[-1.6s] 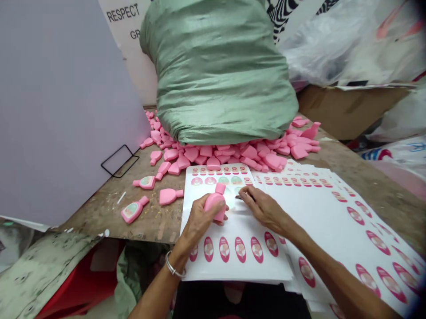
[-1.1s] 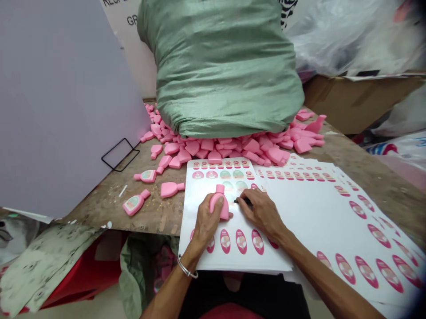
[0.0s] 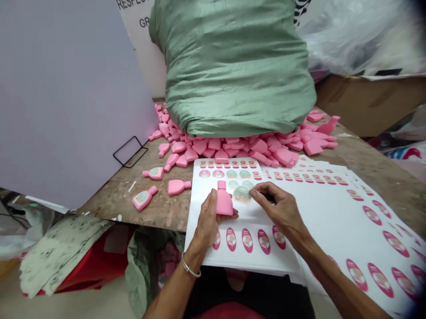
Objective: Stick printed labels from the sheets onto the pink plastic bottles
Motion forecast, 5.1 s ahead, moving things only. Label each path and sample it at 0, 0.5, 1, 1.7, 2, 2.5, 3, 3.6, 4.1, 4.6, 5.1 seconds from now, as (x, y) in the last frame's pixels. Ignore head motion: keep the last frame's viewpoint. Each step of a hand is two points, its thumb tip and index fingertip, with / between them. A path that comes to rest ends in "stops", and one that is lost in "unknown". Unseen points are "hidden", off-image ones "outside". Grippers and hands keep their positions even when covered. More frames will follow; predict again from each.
black tweezers: (264, 195) (251, 203) (256, 193) (273, 160) (274, 198) (261, 180) (259, 181) (265, 187) (261, 187) (260, 186) (261, 153)
pink plastic bottle: (224, 200) (226, 203) (225, 202) (157, 190) stops
pink plastic bottle: hidden hidden hidden (260, 154) (250, 212) (240, 187) (239, 187) (238, 190) (239, 190) (232, 204) (172, 202)
pale green label: (242, 194) (228, 205) (226, 204) (171, 192) (156, 189) stops
pale green label: (248, 185) (248, 185) (248, 185) (248, 185) (248, 185) hidden hidden (241, 190) (239, 191) (234, 205) hidden
left hand: (216, 189)/(228, 195) (212, 191)/(227, 192) (232, 204)/(233, 194) (188, 191)/(176, 172) (256, 218)/(254, 209) (254, 184)/(245, 184) (252, 183)/(245, 184) (226, 173)/(245, 184) (235, 178)/(247, 183) (247, 207)/(245, 198) (181, 201)/(174, 187)
right hand: (249, 194)/(251, 195) (238, 201)/(235, 200) (235, 198)/(237, 188) (269, 164)/(271, 161) (270, 201)/(264, 198) (259, 180)/(260, 182) (254, 181)/(259, 182) (250, 183)/(245, 183) (248, 183)/(244, 183) (239, 192)/(245, 175) (263, 158)/(261, 149)

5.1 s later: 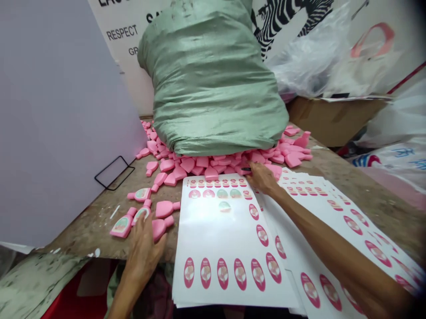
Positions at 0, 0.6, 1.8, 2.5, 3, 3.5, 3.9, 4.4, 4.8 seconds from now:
black tweezers: (247, 169) (242, 201) (237, 202) (237, 199) (239, 202) (237, 209) (233, 210) (232, 208) (231, 194)
pink plastic bottle: (159, 229) (141, 241) stops
pink plastic bottle: hidden (211, 218) (215, 210) (215, 211) (215, 210) (217, 209) (216, 210) (216, 210) (215, 229)
pale green label: (225, 206) (225, 206) (225, 206) (225, 206) (224, 205) (216, 218) (211, 221) (210, 217) (213, 231)
left hand: (168, 228)/(161, 212) (213, 204)/(219, 210) (219, 203)/(220, 204) (219, 203)/(219, 205) (218, 202)/(218, 204) (201, 198)/(222, 205) (199, 199)/(220, 202) (224, 218)/(222, 207) (222, 233)/(222, 220)
right hand: (249, 174)/(247, 165) (236, 209)/(230, 194) (232, 202)/(235, 203) (233, 200)/(236, 201) (231, 201)/(238, 202) (228, 209)/(224, 206) (223, 211)/(220, 207) (225, 209)/(229, 198) (218, 205)/(222, 186)

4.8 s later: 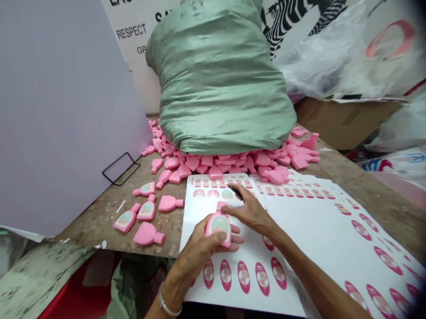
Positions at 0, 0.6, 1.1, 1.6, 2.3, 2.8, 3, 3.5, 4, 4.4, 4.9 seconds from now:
black tweezers: (236, 192) (222, 181) (252, 185) (250, 190) (251, 186) (249, 187) (248, 188) (251, 190) (251, 188) (250, 189) (262, 192)
pink plastic bottle: (218, 227) (165, 215) stops
pink plastic bottle: hidden (211, 182) (239, 200) (238, 195) (236, 195) (236, 195) (235, 195) (235, 194) (236, 194) (234, 194) (237, 197)
left hand: (228, 230)/(226, 218) (196, 201)/(198, 196) (242, 192)/(235, 196) (241, 187)/(236, 192) (239, 187)/(235, 192) (239, 187)/(235, 192) (239, 186)/(234, 192) (239, 187)/(235, 192) (238, 186)/(234, 191) (238, 186)/(234, 190) (223, 179)/(238, 189)
right hand: (223, 203)/(227, 184) (208, 195)/(218, 183) (249, 185)/(251, 186) (247, 189)/(249, 192) (244, 187)/(247, 188) (245, 187)/(247, 189) (246, 186)/(247, 189) (246, 188)/(249, 191) (247, 188)/(249, 189) (242, 189)/(249, 190) (248, 189)/(246, 187)

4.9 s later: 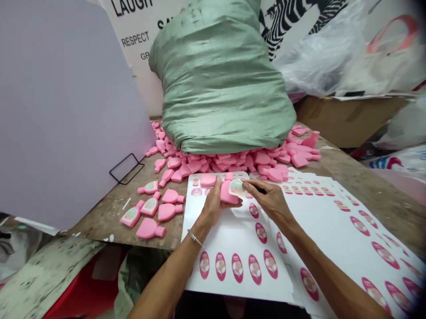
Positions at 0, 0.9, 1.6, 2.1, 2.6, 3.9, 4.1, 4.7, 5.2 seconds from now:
black tweezers: (257, 188) (254, 185) (222, 180) (234, 182) (233, 186) (236, 190) (232, 193) (231, 192) (239, 183)
pink plastic bottle: (230, 191) (222, 197) (139, 193) stops
pink plastic bottle: (208, 180) (208, 180) (208, 186) (210, 196) (214, 194) (215, 195) (213, 195) (213, 196) (214, 201)
pale green label: (236, 187) (225, 196) (167, 194) (140, 193) stops
pale green label: hidden hidden hidden (221, 189) (221, 189) (218, 193) (215, 195) (213, 195) (214, 202)
left hand: (221, 176)/(235, 186) (237, 201)/(233, 192) (183, 198)/(180, 184) (213, 185)/(214, 190) (218, 185)/(218, 189) (206, 184)/(219, 188) (203, 184)/(219, 186) (206, 184)/(218, 186) (225, 204)/(223, 196)
right hand: (244, 186)/(242, 184) (235, 192)/(242, 183) (218, 186)/(215, 181) (232, 179)/(232, 182) (231, 185)/(232, 188) (224, 188)/(222, 188) (222, 191)/(220, 190) (221, 190)/(218, 190) (224, 189)/(227, 178)

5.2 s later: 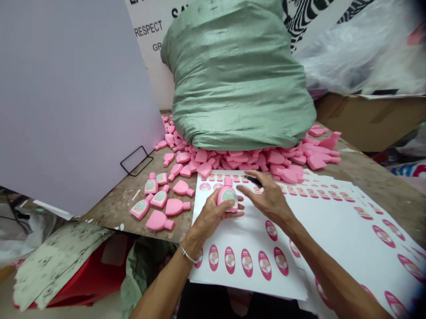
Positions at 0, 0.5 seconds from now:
black tweezers: (254, 181) (217, 164)
pink plastic bottle: (227, 198) (162, 199)
left hand: (240, 202)/(238, 193) (172, 201)/(160, 185)
right hand: (238, 187)/(240, 175) (220, 168)/(214, 160)

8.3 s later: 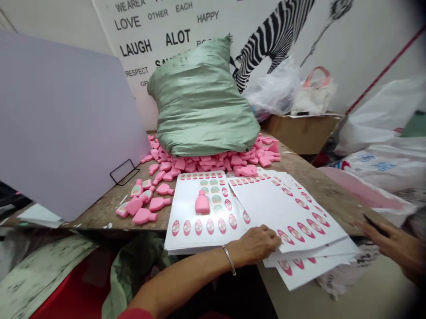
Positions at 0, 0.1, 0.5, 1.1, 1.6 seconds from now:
black tweezers: hidden hidden (240, 184) (216, 197) (219, 186)
pink plastic bottle: (202, 203) (202, 203) (202, 202) (211, 208) (171, 196)
left hand: (272, 243)/(276, 246) (274, 249)/(279, 244) (200, 197)/(194, 196) (210, 206)/(207, 203) (173, 187)/(174, 189)

